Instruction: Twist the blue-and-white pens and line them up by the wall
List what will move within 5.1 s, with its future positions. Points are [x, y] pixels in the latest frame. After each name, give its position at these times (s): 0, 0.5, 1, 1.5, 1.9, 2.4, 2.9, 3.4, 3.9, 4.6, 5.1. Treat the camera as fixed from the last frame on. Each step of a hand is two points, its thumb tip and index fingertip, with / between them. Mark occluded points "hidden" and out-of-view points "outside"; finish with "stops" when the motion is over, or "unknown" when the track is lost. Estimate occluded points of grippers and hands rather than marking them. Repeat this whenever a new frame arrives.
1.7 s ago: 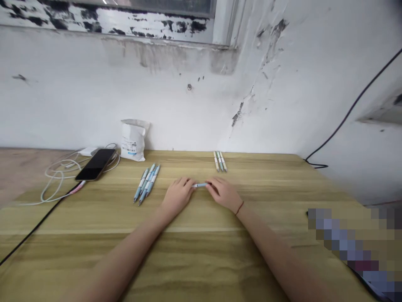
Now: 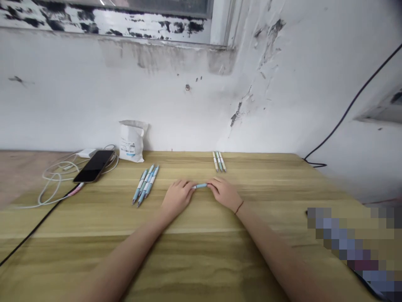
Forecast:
blue-and-white pen: [193, 187] [192, 188] [192, 188] [192, 187] [192, 186] [190, 189] [188, 187] [184, 189] [183, 190] [186, 189] [185, 180]
left hand: [194, 189]/[197, 186] [192, 189]/[197, 185] [194, 190]/[196, 186] [194, 189]/[195, 187] [193, 188]/[196, 186] [197, 191]/[196, 187] [193, 187]/[193, 184] [192, 193]/[203, 184] [191, 192]/[200, 183] [195, 190]/[197, 186] [189, 183]/[191, 177]
right hand: [209, 185]/[205, 185] [208, 187]/[204, 186] [207, 187]/[205, 186] [210, 185]/[204, 185] [206, 187]/[205, 182] [206, 186]/[204, 185] [207, 185]/[206, 183] [206, 187]/[204, 184] [211, 184]/[209, 183] [206, 185]/[202, 185] [212, 179]/[211, 177]

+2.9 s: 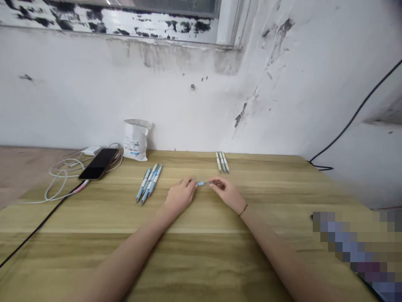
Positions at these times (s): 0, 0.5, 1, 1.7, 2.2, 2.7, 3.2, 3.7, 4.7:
left hand: [196, 187]/[196, 184] [196, 193]/[207, 184] [194, 192]/[203, 183] [199, 190]/[200, 186] [192, 183]/[195, 177] [196, 186]/[200, 181] [197, 188]/[202, 183] [195, 186]/[200, 182] [197, 188]/[202, 186]

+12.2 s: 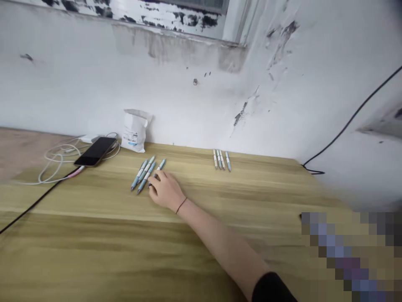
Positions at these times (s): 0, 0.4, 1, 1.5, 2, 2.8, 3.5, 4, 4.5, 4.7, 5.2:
blue-and-white pen: [157, 174] [176, 185] [196, 187] [199, 186] [199, 188] [183, 185] [192, 190] [192, 192] [194, 190] [190, 189] [187, 195]
right hand: [151, 187]/[149, 183] [171, 192]/[167, 191] [214, 188]/[210, 192] [215, 189]/[210, 187] [214, 190]/[210, 191] [207, 192]/[204, 199] [213, 190]/[209, 194] [214, 191]/[210, 192] [214, 188]/[213, 197] [210, 192]/[207, 191] [205, 195]/[203, 193]

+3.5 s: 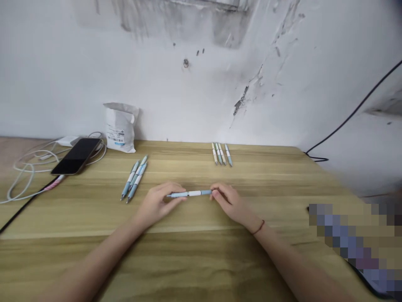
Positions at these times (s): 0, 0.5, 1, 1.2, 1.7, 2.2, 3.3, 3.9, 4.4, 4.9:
blue-and-white pen: [191, 194] [192, 195] [193, 193] [189, 193] [186, 199] [188, 202] [187, 201] [185, 202] [185, 203] [182, 202]
left hand: [184, 198]/[186, 194] [184, 199]/[183, 202] [184, 196]/[186, 195] [190, 198]/[194, 188] [193, 203]/[199, 196] [193, 204]/[199, 196] [192, 202]/[193, 200] [192, 204]/[203, 194] [193, 206]/[201, 199] [190, 203]/[198, 195]
right hand: [214, 192]/[211, 196] [216, 192]/[212, 193] [216, 190]/[215, 199] [212, 194]/[208, 193] [207, 199]/[204, 196] [207, 198]/[204, 199] [207, 199]/[203, 198] [209, 197]/[206, 193] [206, 200]/[203, 197] [213, 193]/[209, 195]

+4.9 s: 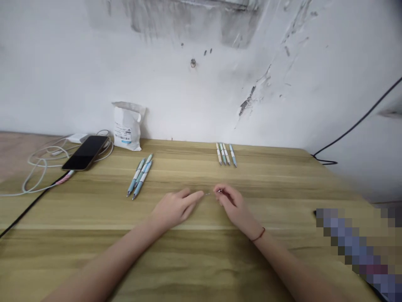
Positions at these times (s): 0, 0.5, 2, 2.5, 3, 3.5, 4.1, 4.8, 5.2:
blue-and-white pen: [186, 200] [187, 195] [187, 179] [190, 177] [192, 179] stops
left hand: [194, 202]/[202, 194] [197, 196]/[199, 189] [191, 180]/[197, 172] [191, 179]/[194, 175] [193, 180]/[197, 175] [194, 183]/[199, 178] stops
right hand: [218, 192]/[214, 194] [210, 193]/[205, 194] [214, 177]/[213, 173] [214, 178]/[212, 175] [212, 180]/[210, 177] [212, 181]/[209, 179] [211, 181]/[210, 182] stops

